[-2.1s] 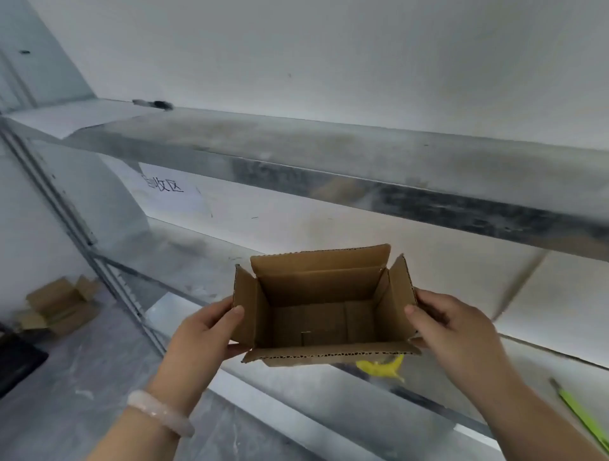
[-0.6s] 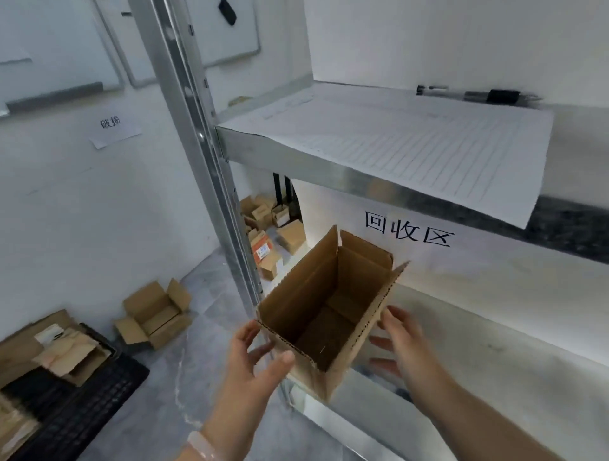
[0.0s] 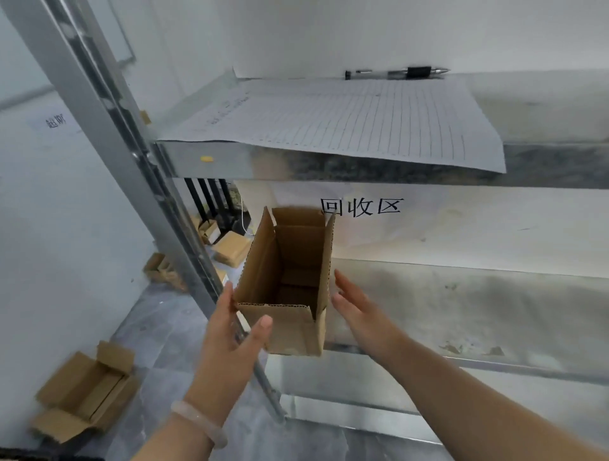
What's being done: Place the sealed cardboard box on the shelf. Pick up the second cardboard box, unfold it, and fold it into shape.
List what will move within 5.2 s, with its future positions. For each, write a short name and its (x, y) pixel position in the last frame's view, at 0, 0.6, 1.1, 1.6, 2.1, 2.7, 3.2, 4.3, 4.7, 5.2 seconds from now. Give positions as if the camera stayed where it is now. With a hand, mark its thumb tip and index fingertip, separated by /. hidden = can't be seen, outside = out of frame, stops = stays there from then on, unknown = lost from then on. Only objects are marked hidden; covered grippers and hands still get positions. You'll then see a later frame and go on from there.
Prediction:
small open cardboard box: (287, 283) (449, 322) hidden hidden hidden hidden hidden hidden hidden hidden
left hand: (275, 315)/(246, 276) outside unknown
right hand: (328, 284)/(331, 262) outside unknown

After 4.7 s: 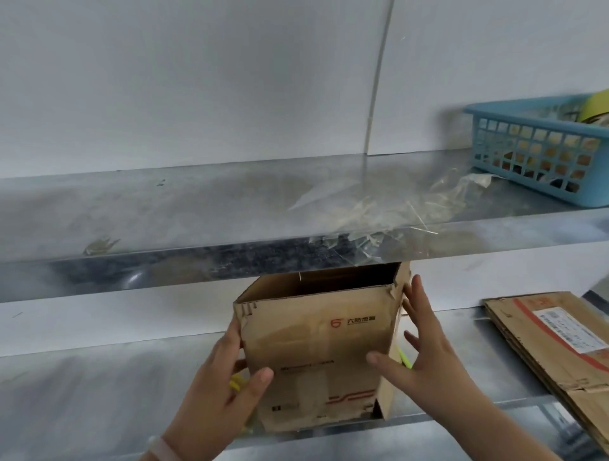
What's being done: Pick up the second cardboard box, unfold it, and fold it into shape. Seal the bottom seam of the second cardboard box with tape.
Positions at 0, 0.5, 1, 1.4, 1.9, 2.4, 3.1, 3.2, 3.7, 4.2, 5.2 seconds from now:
cardboard box with red printing: (322, 347) (338, 354) (348, 356) (347, 363) (342, 365) (334, 364) (351, 364) (350, 364) (351, 362) (351, 367) (354, 370)
yellow tape roll: (236, 388) (236, 388) (236, 388) (236, 388) (236, 388) (236, 388) (236, 388) (236, 388) (220, 402) (336, 315) (346, 318)
left hand: (272, 369)/(247, 304) (295, 350)/(306, 315) (328, 341)/(307, 265) (313, 335)/(317, 313) (308, 344)/(316, 318) (303, 344)/(310, 318) (319, 341)/(324, 317) (307, 338)/(308, 311) (234, 432)/(226, 432) (343, 288)/(351, 297) (374, 291)/(348, 314)
right hand: (367, 361)/(420, 275) (382, 351)/(378, 319) (385, 334)/(423, 267) (394, 350)/(390, 314) (385, 352)/(379, 313) (375, 350)/(373, 312) (401, 344)/(377, 311) (398, 344)/(376, 310) (394, 345)/(377, 313) (397, 343)/(375, 313) (375, 294)/(379, 302)

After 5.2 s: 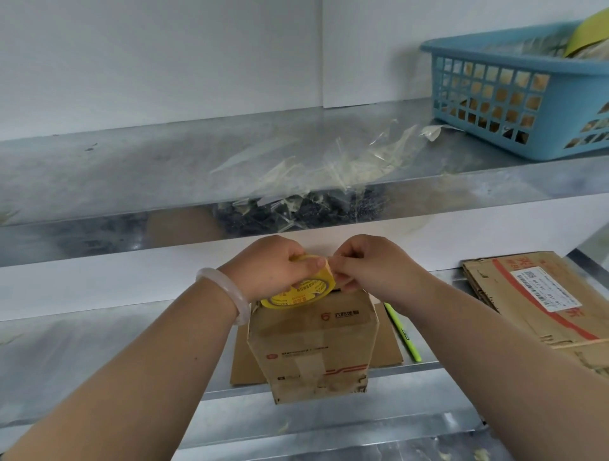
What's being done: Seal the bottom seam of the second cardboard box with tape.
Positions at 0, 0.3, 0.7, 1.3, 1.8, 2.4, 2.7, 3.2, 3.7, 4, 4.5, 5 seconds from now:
cardboard box with red printing: (312, 337) (312, 337) (312, 337) (312, 337) (312, 337) (312, 337) (312, 337) (311, 324) (318, 322) (316, 322) (311, 319) (303, 319)
yellow tape roll: (299, 283) (303, 281) (296, 274) (313, 274) (292, 277) (306, 275) (321, 275) (321, 275) (316, 274) (314, 269) (260, 270) (210, 293)
left hand: (326, 256)/(301, 279) (337, 252)/(302, 280) (300, 263)/(298, 265) (327, 261)/(317, 265) (302, 273)/(293, 269) (323, 275)/(307, 272) (329, 280)/(315, 276) (326, 280)/(312, 274) (326, 278)/(311, 275) (333, 278)/(311, 270) (280, 261)/(250, 268) (234, 274)/(210, 293)
right hand: (328, 260)/(333, 267) (337, 258)/(335, 266) (348, 262)/(344, 270) (378, 246)/(366, 253) (359, 262)/(363, 267) (389, 267)/(388, 271) (379, 284)/(380, 291) (358, 286)/(357, 300) (355, 271)/(372, 246) (322, 317)/(333, 256) stops

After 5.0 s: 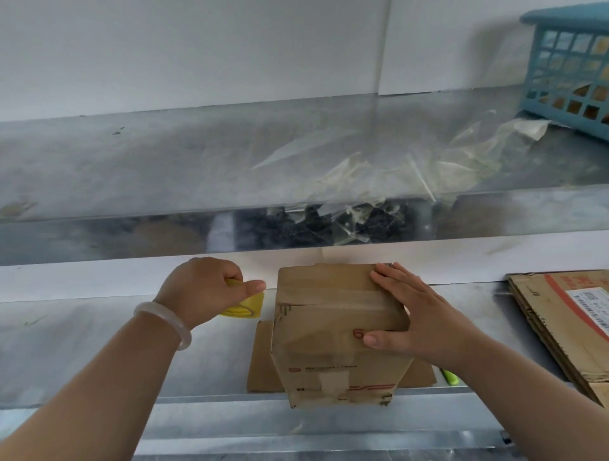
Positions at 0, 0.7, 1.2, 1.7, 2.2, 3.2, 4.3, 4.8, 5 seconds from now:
cardboard box with red printing: (341, 335) (333, 334) (326, 337) (326, 339) (321, 339) (330, 338) (321, 337) stops
yellow tape roll: (240, 298) (257, 320) (261, 320) (259, 322) (260, 321) (261, 321) (243, 337) (253, 346) (253, 348)
left hand: (264, 276)/(236, 295) (272, 298)/(259, 316) (274, 297)/(257, 319) (271, 299)/(256, 319) (273, 296)/(256, 317) (274, 297)/(258, 318) (260, 340)/(270, 309) (281, 308)/(272, 322) (283, 309)/(275, 317)
right hand: (362, 339)/(368, 265) (361, 338)/(364, 264) (303, 332)/(344, 291) (292, 346)/(325, 280) (314, 314)/(325, 278) (345, 280)/(356, 249) (302, 317)/(301, 277) stops

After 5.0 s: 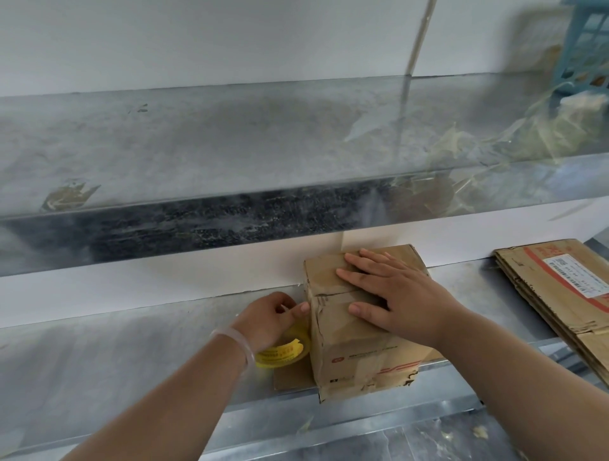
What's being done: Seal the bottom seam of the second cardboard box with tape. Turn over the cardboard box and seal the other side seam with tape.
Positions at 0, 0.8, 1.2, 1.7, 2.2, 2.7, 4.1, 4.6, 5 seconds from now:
cardboard box with red printing: (366, 323) (378, 317) (378, 317) (378, 317) (378, 317) (378, 317) (378, 317) (401, 319) (413, 322)
yellow tape roll: (282, 346) (290, 341) (290, 343) (287, 347) (285, 344) (282, 338) (261, 344) stops
green utility knife: hidden (441, 307) (470, 303) (310, 342) (298, 335) (299, 325) (471, 307) (571, 319) (571, 319)
left hand: (309, 301)/(299, 311) (295, 319)/(307, 326) (299, 322)/(307, 319) (299, 320)/(300, 322) (296, 317)/(297, 321) (290, 308)/(289, 309) (316, 306)/(301, 280) (345, 290)/(309, 273) (370, 290)/(345, 253)
right hand: (351, 304)/(332, 263) (445, 323)/(443, 312) (478, 324)/(474, 313) (343, 384)/(310, 313) (327, 379)/(306, 311) (326, 373)/(308, 308) (469, 325)/(458, 310) (427, 273)/(430, 252) (430, 282)/(417, 246)

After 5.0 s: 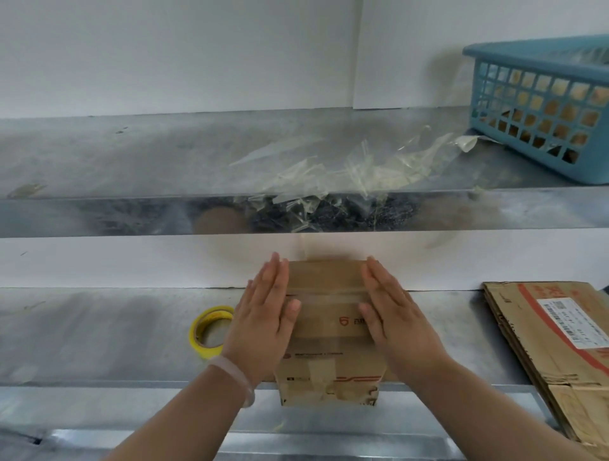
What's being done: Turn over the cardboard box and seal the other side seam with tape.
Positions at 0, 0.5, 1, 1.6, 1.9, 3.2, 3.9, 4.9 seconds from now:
cardboard box with red printing: (328, 331) (325, 327) (326, 329) (334, 351) (324, 381) (319, 314) (309, 309) (290, 316)
yellow tape roll: (215, 332) (215, 332) (215, 332) (215, 332) (215, 332) (215, 332) (215, 333) (181, 309)
left hand: (298, 296)/(288, 261) (321, 316)/(311, 295) (305, 303)/(281, 268) (293, 351)/(277, 309) (291, 382)/(284, 314) (276, 375)/(279, 328) (212, 369)/(218, 352) (186, 318)/(199, 307)
right hand: (358, 298)/(360, 263) (341, 317)/(352, 304) (359, 306)/(380, 271) (376, 363)/(385, 297) (348, 395)/(334, 318) (325, 384)/(319, 321) (318, 362)/(320, 302) (291, 378)/(290, 319)

